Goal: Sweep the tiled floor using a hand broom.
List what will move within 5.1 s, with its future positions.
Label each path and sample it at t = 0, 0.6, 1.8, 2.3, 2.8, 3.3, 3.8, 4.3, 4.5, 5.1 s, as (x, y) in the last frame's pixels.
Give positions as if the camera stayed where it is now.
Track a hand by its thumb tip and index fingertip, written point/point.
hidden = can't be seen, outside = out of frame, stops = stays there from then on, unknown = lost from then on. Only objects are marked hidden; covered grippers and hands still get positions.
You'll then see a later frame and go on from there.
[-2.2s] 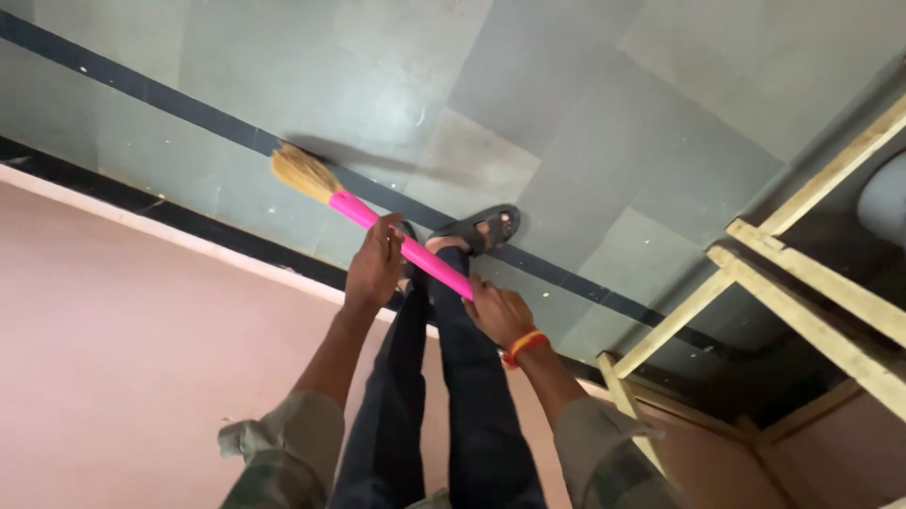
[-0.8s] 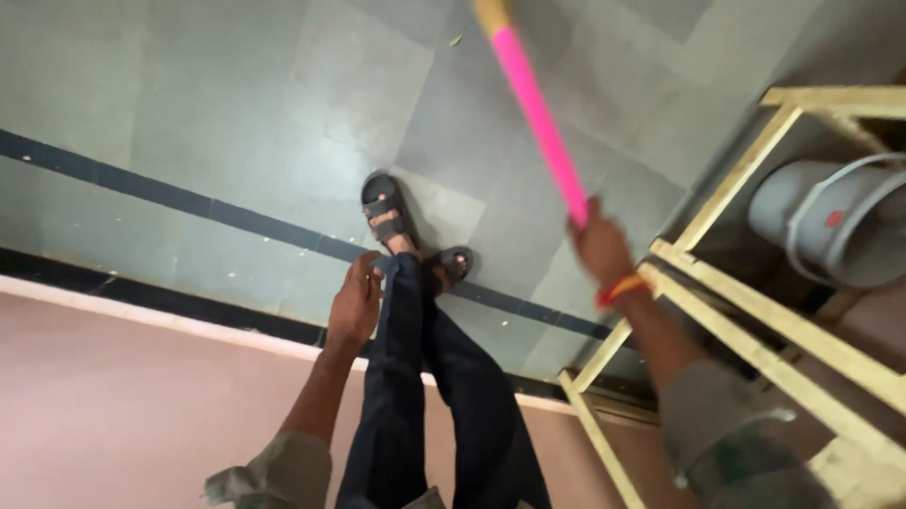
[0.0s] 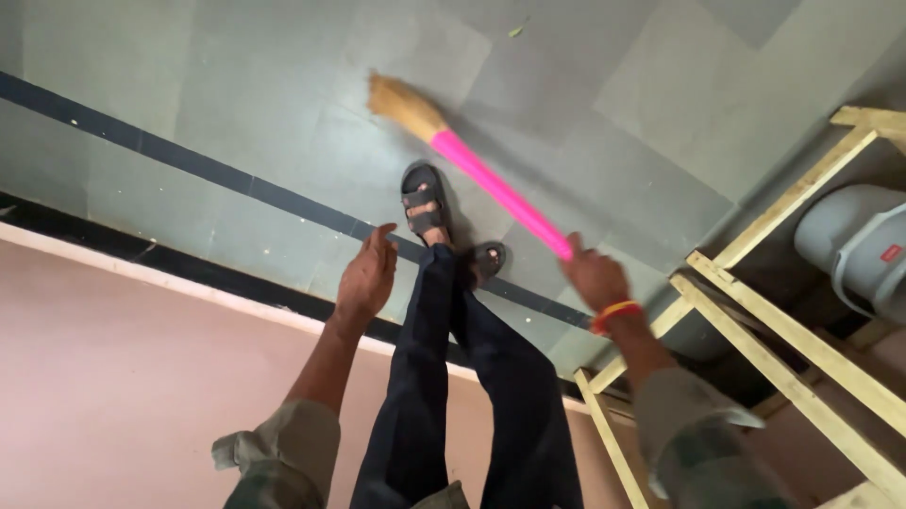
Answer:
grass hand broom with pink handle: (474, 170) (629, 74) (749, 15) outside (412, 197) (574, 78) (567, 39) (416, 114) (495, 81) outside
left hand: (395, 243)/(391, 224) (443, 232)/(438, 216) (608, 218)/(594, 204) (528, 230)/(515, 216) (412, 207)/(405, 189) (426, 181)/(421, 156) (389, 163)/(384, 150) (370, 172)/(367, 161) (400, 157)/(397, 145) (552, 30)/(549, 10)
right hand: (563, 260)/(579, 242) (689, 180)/(711, 176) (905, 53)/outside (802, 111)/(826, 105) (492, 272)/(501, 260) (630, 201)/(645, 195) (598, 184)/(613, 179) (486, 213)/(500, 204) (560, 195)/(573, 183) (720, 106)/(727, 110)

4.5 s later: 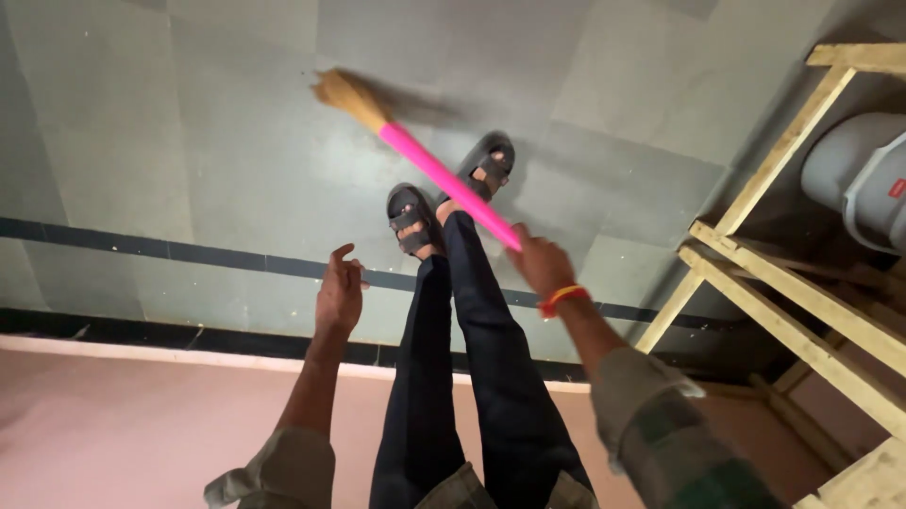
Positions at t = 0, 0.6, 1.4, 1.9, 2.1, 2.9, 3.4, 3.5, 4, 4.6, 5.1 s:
grass hand broom with pink handle: (425, 164) (575, 21) (281, 155) (440, 62) (458, 35) (395, 89) outside outside (515, 156) outside outside
left hand: (354, 259)/(352, 245) (440, 144)/(436, 123) (234, 193)/(242, 186) (143, 210)/(157, 192) (163, 172)/(179, 161) (325, 93)/(332, 94) (391, 50)/(402, 53) (391, 56)/(401, 60) (406, 109)/(414, 120) outside outside
right hand: (507, 248)/(517, 233) (619, 155)/(630, 152) (366, 246)/(380, 241) (466, 189)/(485, 192) (471, 188)/(490, 194) (460, 198)/(472, 190) (611, 108)/(617, 117) (614, 127)/(612, 132) (442, 192)/(432, 197) outside outside

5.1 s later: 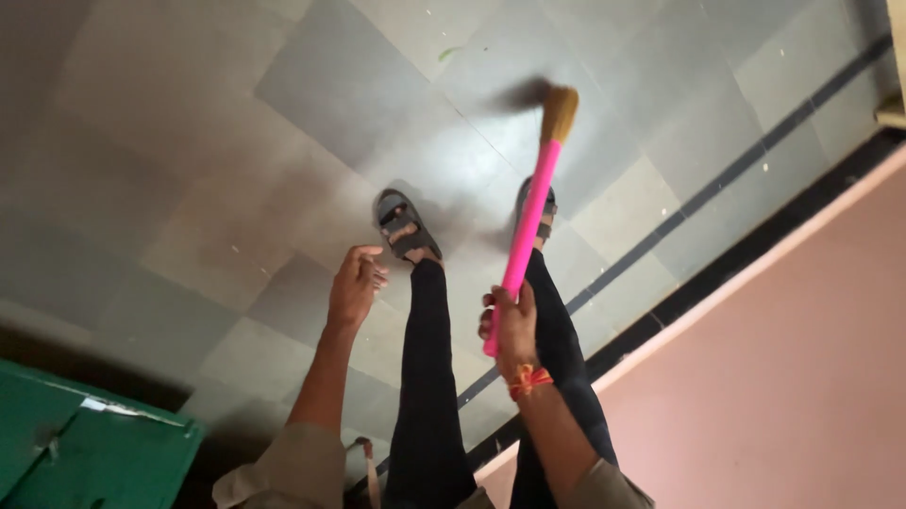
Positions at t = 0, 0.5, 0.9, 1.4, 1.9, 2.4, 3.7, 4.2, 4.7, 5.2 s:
grass hand broom with pink handle: (531, 219) (441, 219) (492, 233) (565, 168) (644, 143) (724, 73) (428, 127) (460, 235) (345, 214) (362, 342)
left hand: (367, 258)/(379, 252) (363, 283)/(373, 278) (376, 253)/(383, 252) (456, 241)/(459, 239) (520, 190)/(522, 188) (586, 166)/(584, 168) (360, 188)/(365, 189) (288, 216)/(298, 218) (257, 240)/(272, 239) (214, 293)/(233, 291)
right hand: (496, 290)/(498, 287) (397, 296)/(416, 276) (450, 318)/(462, 293) (515, 260)/(544, 238) (613, 245)/(625, 224) (678, 166)/(699, 146) (367, 237)/(405, 211) (381, 297)/(418, 285) (251, 297)/(303, 277) (280, 372)/(318, 359)

